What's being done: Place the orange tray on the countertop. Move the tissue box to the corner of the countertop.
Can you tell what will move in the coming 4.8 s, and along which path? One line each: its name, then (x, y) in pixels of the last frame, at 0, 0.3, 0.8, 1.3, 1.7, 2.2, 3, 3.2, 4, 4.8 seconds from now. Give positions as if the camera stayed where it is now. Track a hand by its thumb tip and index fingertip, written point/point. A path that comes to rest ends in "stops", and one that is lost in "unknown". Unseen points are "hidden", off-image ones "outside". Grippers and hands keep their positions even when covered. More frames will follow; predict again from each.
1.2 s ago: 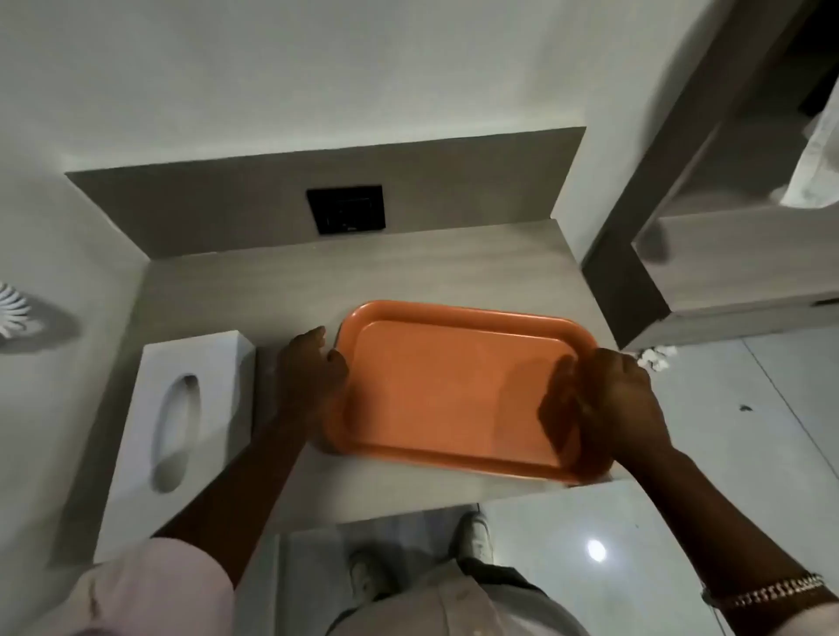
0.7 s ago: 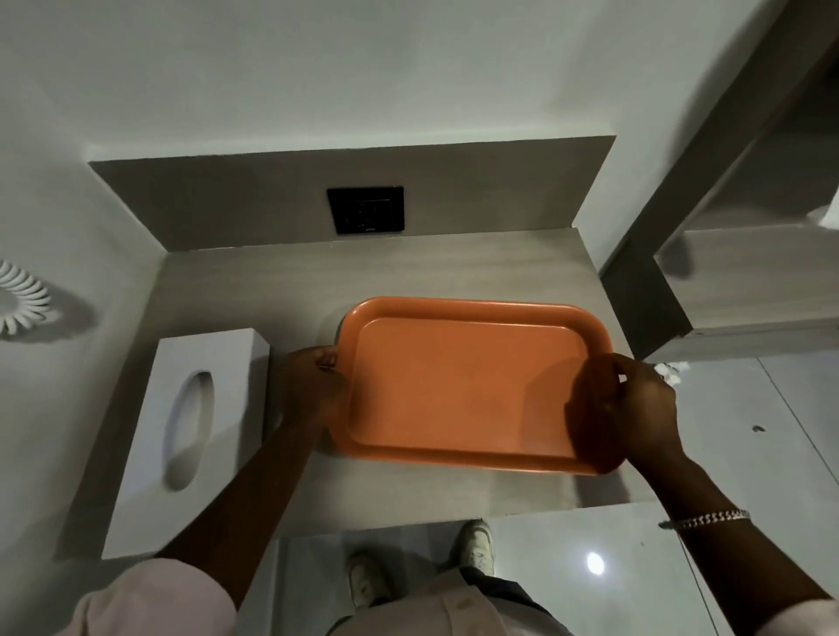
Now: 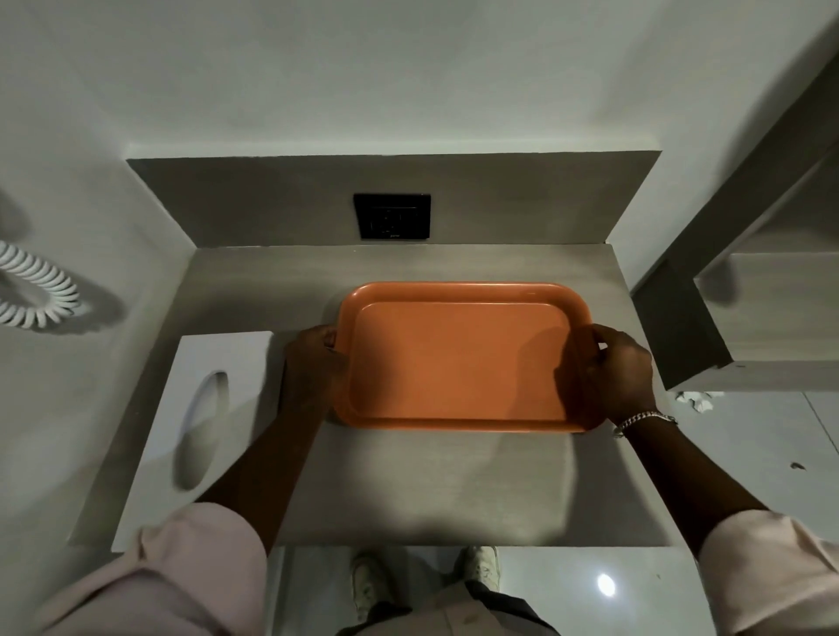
orange plastic tray: (467, 357) (468, 356) (467, 353) (462, 312) (457, 293) (445, 300) stops
white tissue box: (203, 431) (203, 431) (203, 431) (203, 431) (203, 431) (203, 431) (210, 428) (201, 411) (165, 367) (164, 339)
left hand: (338, 350)/(352, 338) (383, 375)/(364, 337) (444, 463)/(425, 404) (444, 409)/(424, 357) (437, 386)/(421, 335) (365, 392)/(321, 341) (267, 430)/(169, 404) (257, 414)/(159, 391) (218, 412)/(161, 384) (238, 434)/(190, 386)
right hand: (591, 358)/(588, 336) (546, 367)/(560, 344) (483, 461)/(507, 403) (480, 402)/(500, 353) (473, 379)/(493, 334) (415, 415)/(426, 357) (294, 467)/(292, 411) (296, 469)/(295, 414) (287, 462)/(280, 402) (241, 404)/(186, 345)

